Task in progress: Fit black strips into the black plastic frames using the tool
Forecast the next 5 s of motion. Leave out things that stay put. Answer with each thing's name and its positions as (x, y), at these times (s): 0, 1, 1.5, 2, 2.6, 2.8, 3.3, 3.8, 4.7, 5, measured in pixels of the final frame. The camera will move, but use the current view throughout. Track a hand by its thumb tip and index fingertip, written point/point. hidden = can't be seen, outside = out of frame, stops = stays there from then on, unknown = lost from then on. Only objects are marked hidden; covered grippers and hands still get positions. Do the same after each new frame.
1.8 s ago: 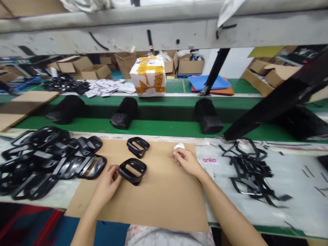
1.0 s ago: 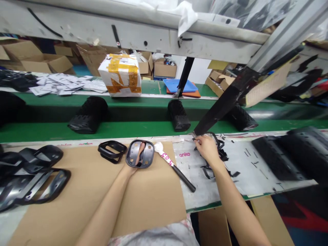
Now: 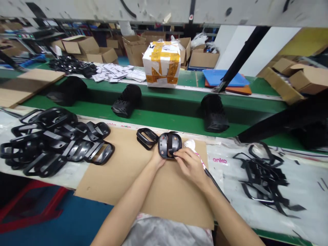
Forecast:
black plastic slotted frame: (169, 149) (171, 149) (183, 155) (186, 157) (188, 157) (189, 158) (189, 157) (190, 156) (201, 153) (200, 152)
black U-shaped strip: (170, 143) (172, 148) (174, 153) (175, 154) (176, 155) (176, 155) (176, 155) (177, 155) (186, 145) (187, 145)
right hand: (179, 157)/(174, 156) (182, 158)/(177, 152) (175, 164)/(187, 138) (182, 163)/(186, 139) (188, 163)/(187, 137) (188, 163)/(186, 137) (190, 165)/(186, 137) (191, 162)/(186, 138) (199, 157)/(202, 135) (194, 156)/(203, 135)

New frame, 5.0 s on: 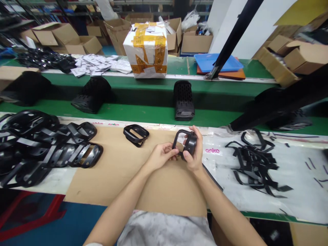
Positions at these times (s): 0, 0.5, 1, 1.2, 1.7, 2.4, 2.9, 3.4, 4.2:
black plastic slotted frame: (190, 146) (189, 145) (189, 146) (188, 145) (181, 148) (176, 149) (177, 145) stops
black U-shaped strip: (176, 139) (176, 138) (174, 140) (174, 139) (172, 139) (170, 141) (168, 140) (169, 142) (170, 142)
hammer with white wrapped head: (207, 169) (207, 169) (207, 169) (207, 169) (207, 169) (198, 160) (215, 171) (193, 175) (201, 173)
left hand: (179, 150)/(178, 152) (179, 151)/(175, 150) (172, 143)/(173, 150) (172, 141)/(172, 150) (173, 146)/(168, 151) (168, 143)/(165, 149) (167, 143)/(162, 150) (166, 145)/(163, 148) (166, 144)/(164, 144)
right hand: (184, 150)/(193, 127) (189, 148)/(192, 126) (192, 147)/(190, 125) (191, 146)/(189, 125) (172, 157)/(187, 132) (199, 164)/(201, 158) (216, 177)/(211, 177) (198, 183)/(193, 174) (203, 185)/(202, 175)

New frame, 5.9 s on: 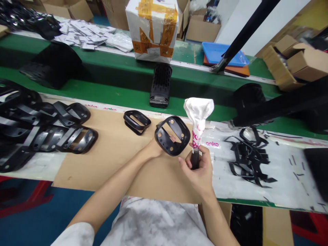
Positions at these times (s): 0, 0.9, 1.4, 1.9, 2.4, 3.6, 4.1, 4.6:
black plastic slotted frame: (173, 135) (180, 141) (177, 139) (180, 135) (177, 134) (180, 133) (166, 136) (167, 146)
black U-shaped strip: (158, 128) (172, 137) (170, 132) (171, 132) (168, 130) (170, 129) (152, 131) (156, 134)
hammer with white wrapped head: (196, 139) (195, 139) (203, 170) (191, 165) (191, 164) (206, 163) (200, 159) (205, 165)
left hand: (175, 137)/(176, 141) (168, 136)/(165, 140) (169, 133)/(165, 132) (166, 135)/(163, 138) (166, 132)/(163, 132) (165, 133)/(163, 133) (166, 130)/(166, 133) (168, 130)/(165, 135)
right hand: (181, 156)/(189, 145) (187, 144)/(184, 144) (202, 177)/(195, 174) (190, 173)/(186, 162) (190, 173)/(188, 160) (200, 171)/(202, 159) (200, 167)/(201, 155) (179, 143)/(175, 132)

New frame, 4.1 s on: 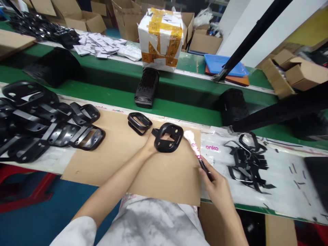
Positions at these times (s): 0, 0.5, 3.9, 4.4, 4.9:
black plastic slotted frame: (169, 137) (169, 147) (173, 141) (171, 143) (173, 142)
black U-shaped strip: (155, 133) (160, 135) stops
right hand: (200, 169)/(201, 157) (181, 144)/(177, 134) unknown

